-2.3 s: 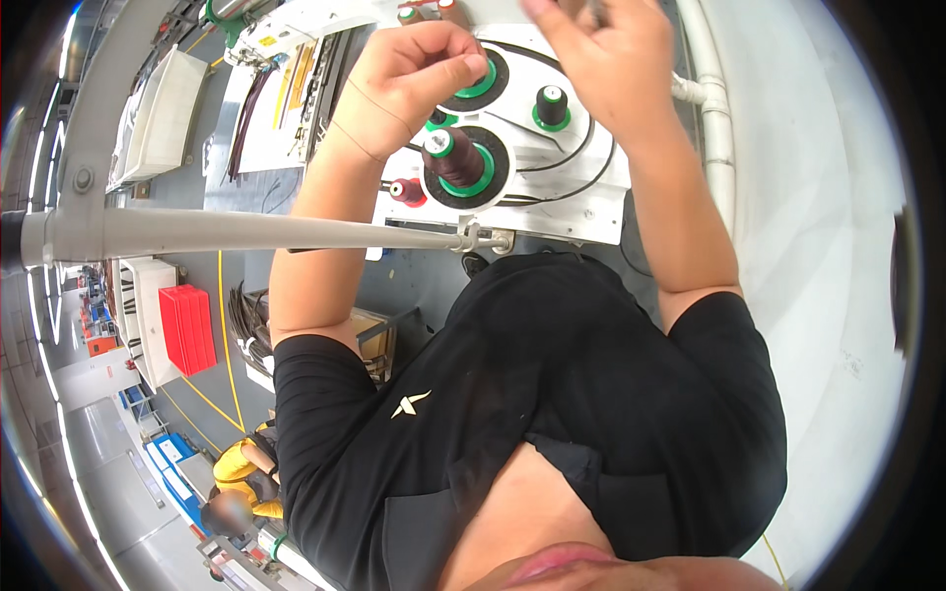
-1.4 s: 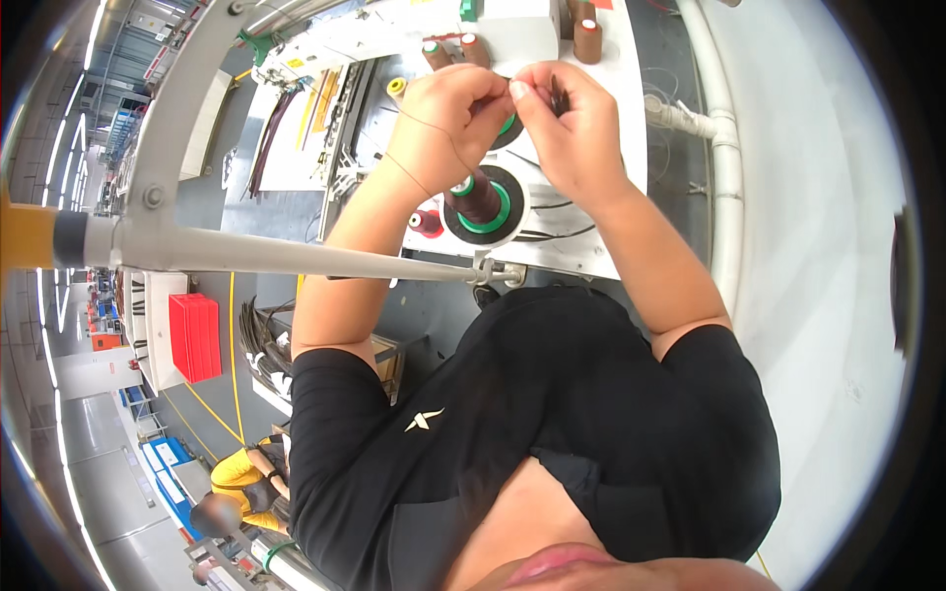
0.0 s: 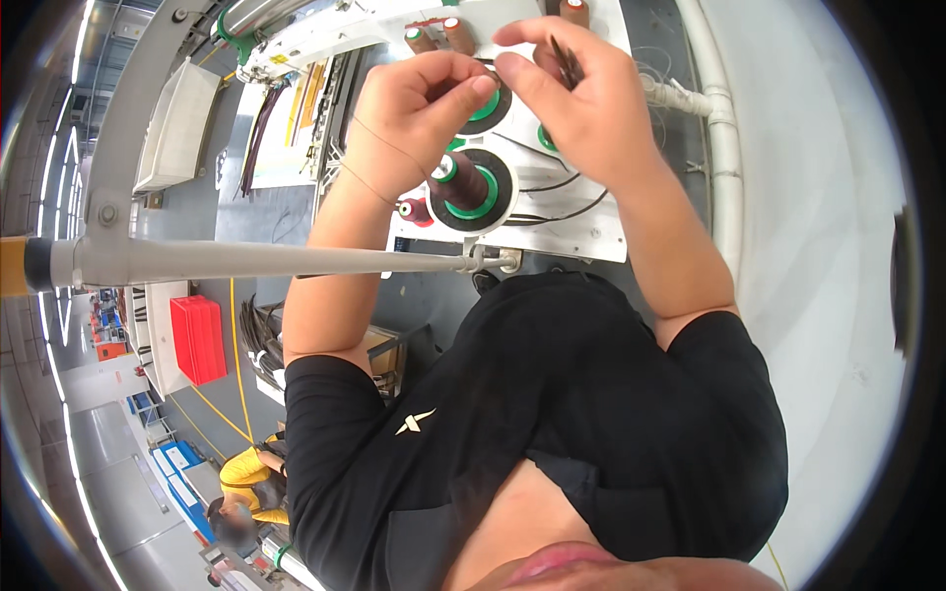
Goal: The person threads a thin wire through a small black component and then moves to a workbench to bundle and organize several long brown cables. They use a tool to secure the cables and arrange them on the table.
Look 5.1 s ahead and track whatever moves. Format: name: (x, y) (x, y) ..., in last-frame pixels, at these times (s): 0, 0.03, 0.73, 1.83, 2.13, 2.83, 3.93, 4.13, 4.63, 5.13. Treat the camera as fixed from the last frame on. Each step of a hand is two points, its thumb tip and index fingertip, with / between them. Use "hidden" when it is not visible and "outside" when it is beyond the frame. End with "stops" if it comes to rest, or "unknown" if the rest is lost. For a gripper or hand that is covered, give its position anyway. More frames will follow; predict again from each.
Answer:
black and green thread snips: (566, 62) (560, 59) (609, 73) (677, 92) (655, 87) (601, 78) hidden hidden hidden (378, 239)
thin dark thread: (393, 145) (393, 147) (389, 146) (386, 132) (406, 128) (399, 126) hidden hidden hidden hidden
left hand: (490, 84)/(483, 83) (492, 85)/(484, 84) (486, 89)/(474, 90) (457, 74)/(437, 94) (489, 81)/(466, 95) (462, 72)/(439, 95) (338, 232)/(341, 224) (397, 307)/(401, 306) (415, 341)/(420, 341) (345, 326)/(351, 330)
right hand: (505, 79)/(508, 64) (500, 78)/(502, 68) (567, 57)/(554, 35) (612, 89)/(639, 111) (593, 83)/(597, 71) (561, 85)/(574, 98) (656, 143)/(666, 138) (645, 205)/(640, 202) (402, 323)/(408, 322) (368, 247)/(377, 253)

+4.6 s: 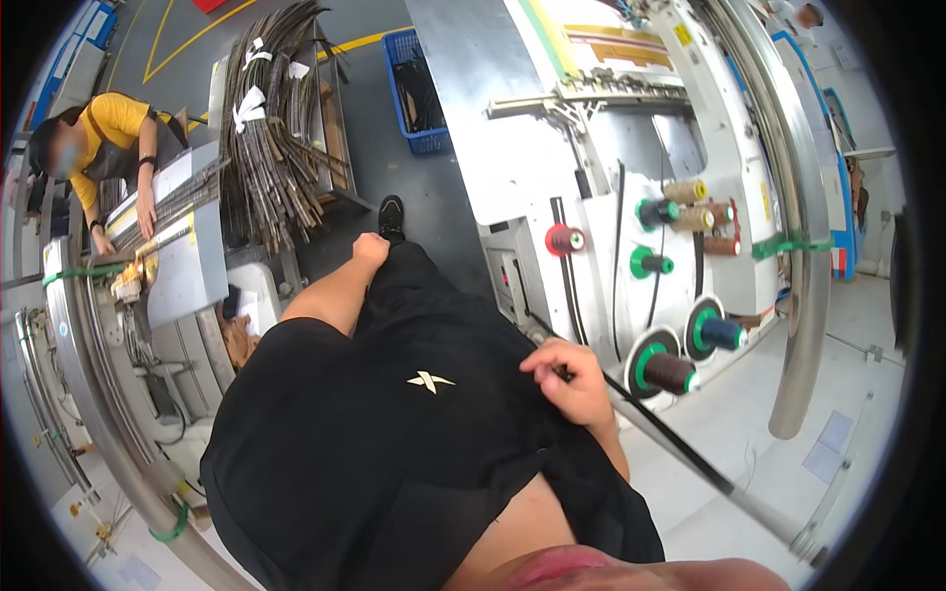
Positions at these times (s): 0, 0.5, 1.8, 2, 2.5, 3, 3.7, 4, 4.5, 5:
black and green thread snips: hidden (514, 191) (431, 5) (435, 1) outside outside outside outside stops
left hand: (383, 243)/(383, 244) (352, 144)/(347, 151) (331, 15)/(325, 21) (345, 6)/(337, 12) outside outside outside outside outside outside
right hand: (538, 374)/(528, 364) (507, 189)/(500, 198) (422, 2)/(418, 13) outside/(416, 9) outside outside outside outside outside outside

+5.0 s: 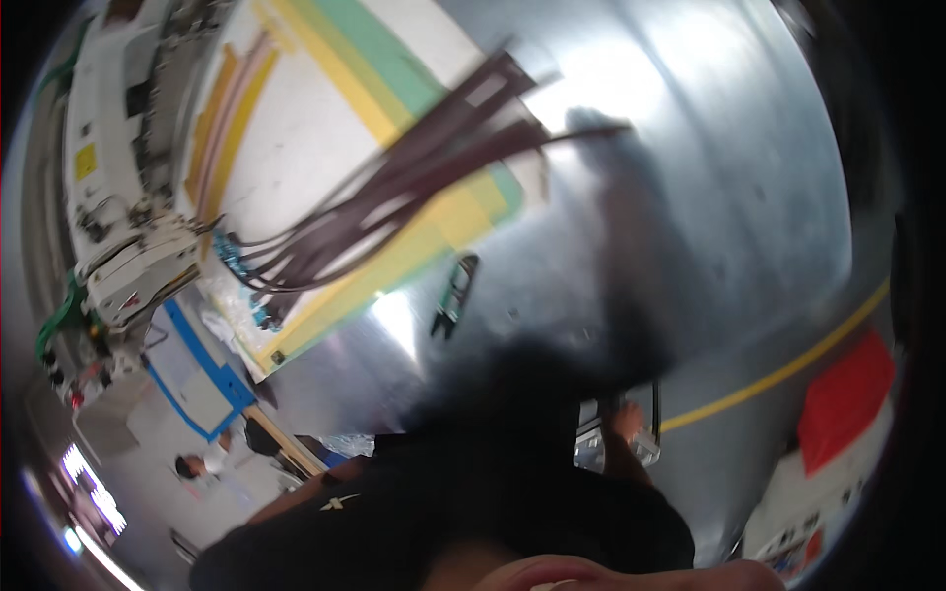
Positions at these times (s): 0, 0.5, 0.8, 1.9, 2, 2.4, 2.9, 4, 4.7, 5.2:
left hand: (378, 471)/(382, 467) (410, 453)/(415, 449) (441, 432)/(446, 426) (406, 388)/(413, 380) (398, 417)/(406, 409) (294, 376)/(280, 362) (288, 349)/(271, 347) (289, 353)/(275, 352) (222, 418)/(197, 409) (220, 550)/(233, 541)
right hand: (610, 409)/(627, 409) (630, 352)/(650, 342) (613, 313)/(630, 295) (586, 344)/(601, 337) (588, 356)/(606, 359) (502, 440)/(512, 428) (69, 92)/(76, 76) (90, 77)/(90, 81) (288, 519)/(287, 517) (202, 487)/(198, 477)

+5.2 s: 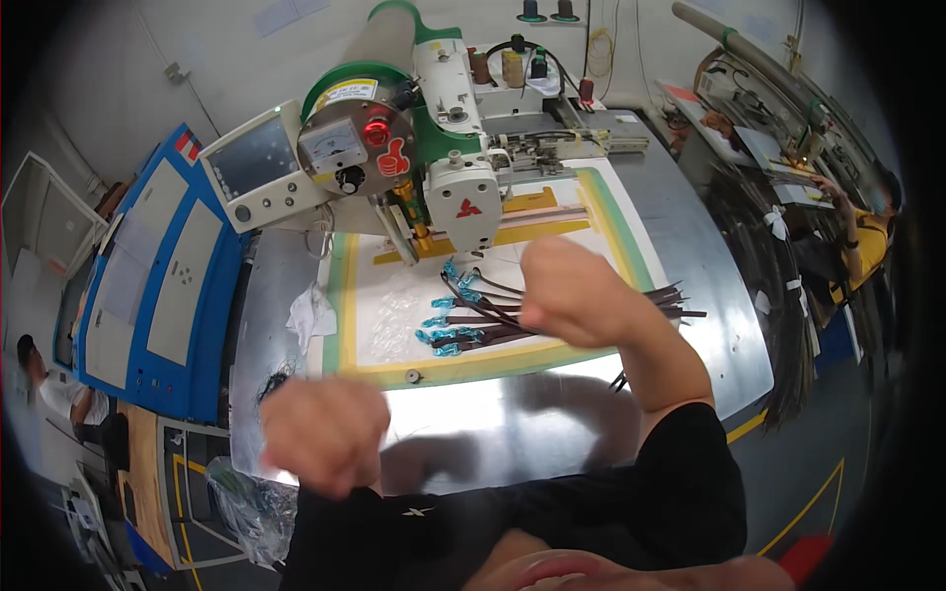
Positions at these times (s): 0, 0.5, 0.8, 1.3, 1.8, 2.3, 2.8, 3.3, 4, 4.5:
thin dark thread: hidden (547, 501) (471, 463) (415, 430) (404, 424) (395, 418) stops
left hand: (299, 459)/(364, 460) (561, 529)/(544, 489) (536, 566)/(523, 533) (397, 431)/(394, 442) (387, 431)/(384, 442) (386, 433)/(384, 445) stops
right hand: (520, 334)/(532, 322) (547, 126)/(535, 128) (499, 74)/(500, 81) (471, 117)/(471, 112) (484, 108)/(484, 104) (483, 57)/(488, 66) (575, 55)/(573, 61) (474, 97)/(479, 93) stops

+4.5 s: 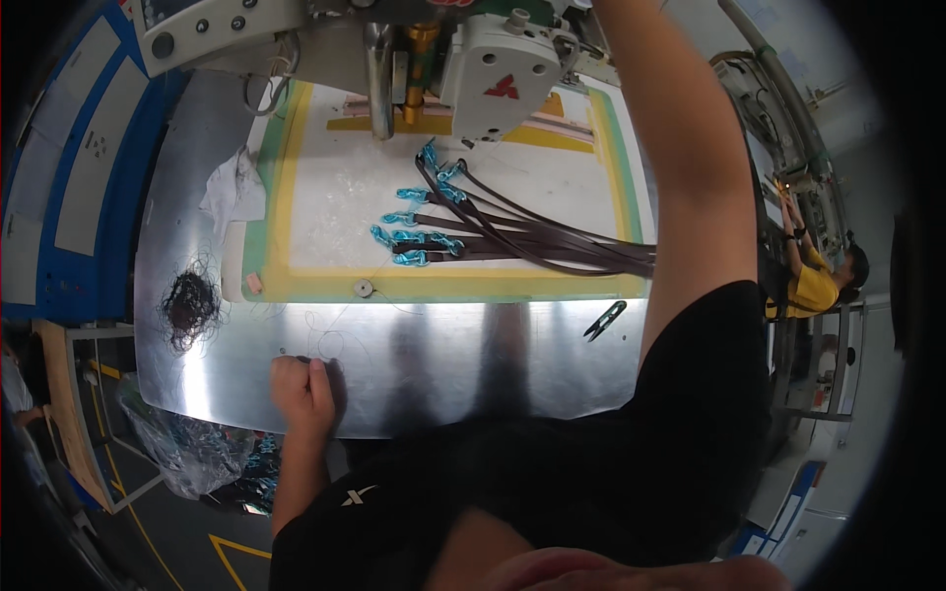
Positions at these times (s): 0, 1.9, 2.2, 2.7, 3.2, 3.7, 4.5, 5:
black and green thread snips: (606, 319) (606, 319) (606, 319) (606, 319) (606, 319) (606, 319) (634, 82) hidden
thin dark thread: (325, 343) (601, 195) (586, 210) (570, 202) (562, 83) (590, 119) (637, 196) (618, 192)
left hand: (317, 360)/(314, 379) (641, 178)/(609, 167) (631, 197)/(597, 188) (613, 186)/(582, 181) (627, 173)/(577, 179) (639, 397)/(590, 326) (677, 383)/(631, 338) (667, 389)/(622, 349)
right hand: outside outside outside outside outside outside (642, 91)/(629, 76) outside

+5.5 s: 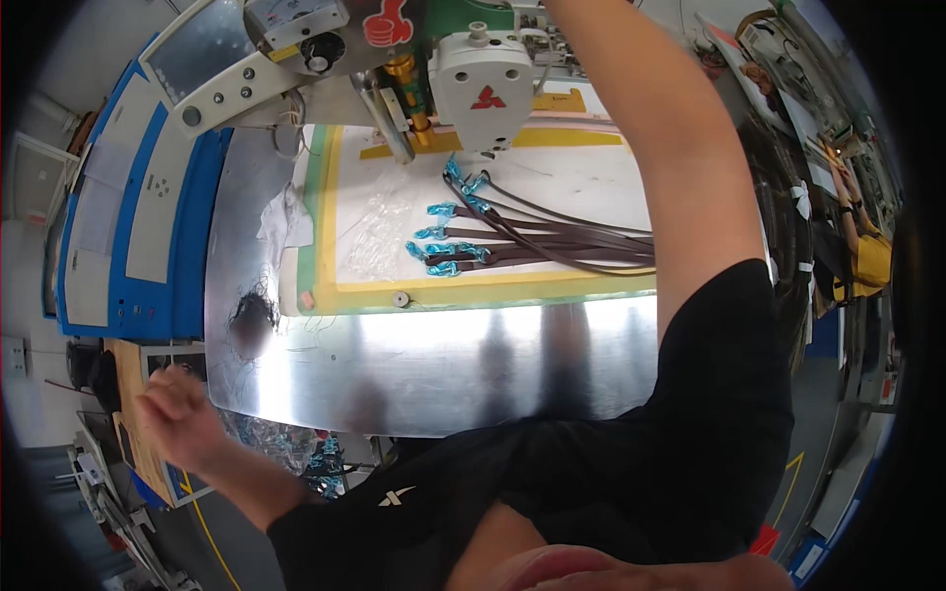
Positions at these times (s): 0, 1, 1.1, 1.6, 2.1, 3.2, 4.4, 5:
black and green thread snips: hidden hidden hidden (650, 174) (628, 216) (683, 198) (595, 283) (597, 292)
tangle of dark thread scraps: (253, 322) (253, 322) (253, 322) (253, 322) (264, 294) (371, 434) hidden hidden
clear plastic scrap: (378, 233) (378, 233) (378, 233) (378, 233) (378, 233) (378, 233) (342, 225) (295, 297)
left hand: (132, 404)/(174, 418) (375, 479)/(381, 494) (382, 481)/(388, 490) (290, 430)/(284, 435) (266, 304)/(250, 289) (378, 443)/(370, 439) (339, 227)/(343, 211) (281, 282)/(278, 262)
right hand: outside outside outside (638, 158)/(637, 178) (620, 202)/(615, 219) (677, 181)/(666, 193) (584, 271)/(593, 238) (591, 273)/(594, 256)

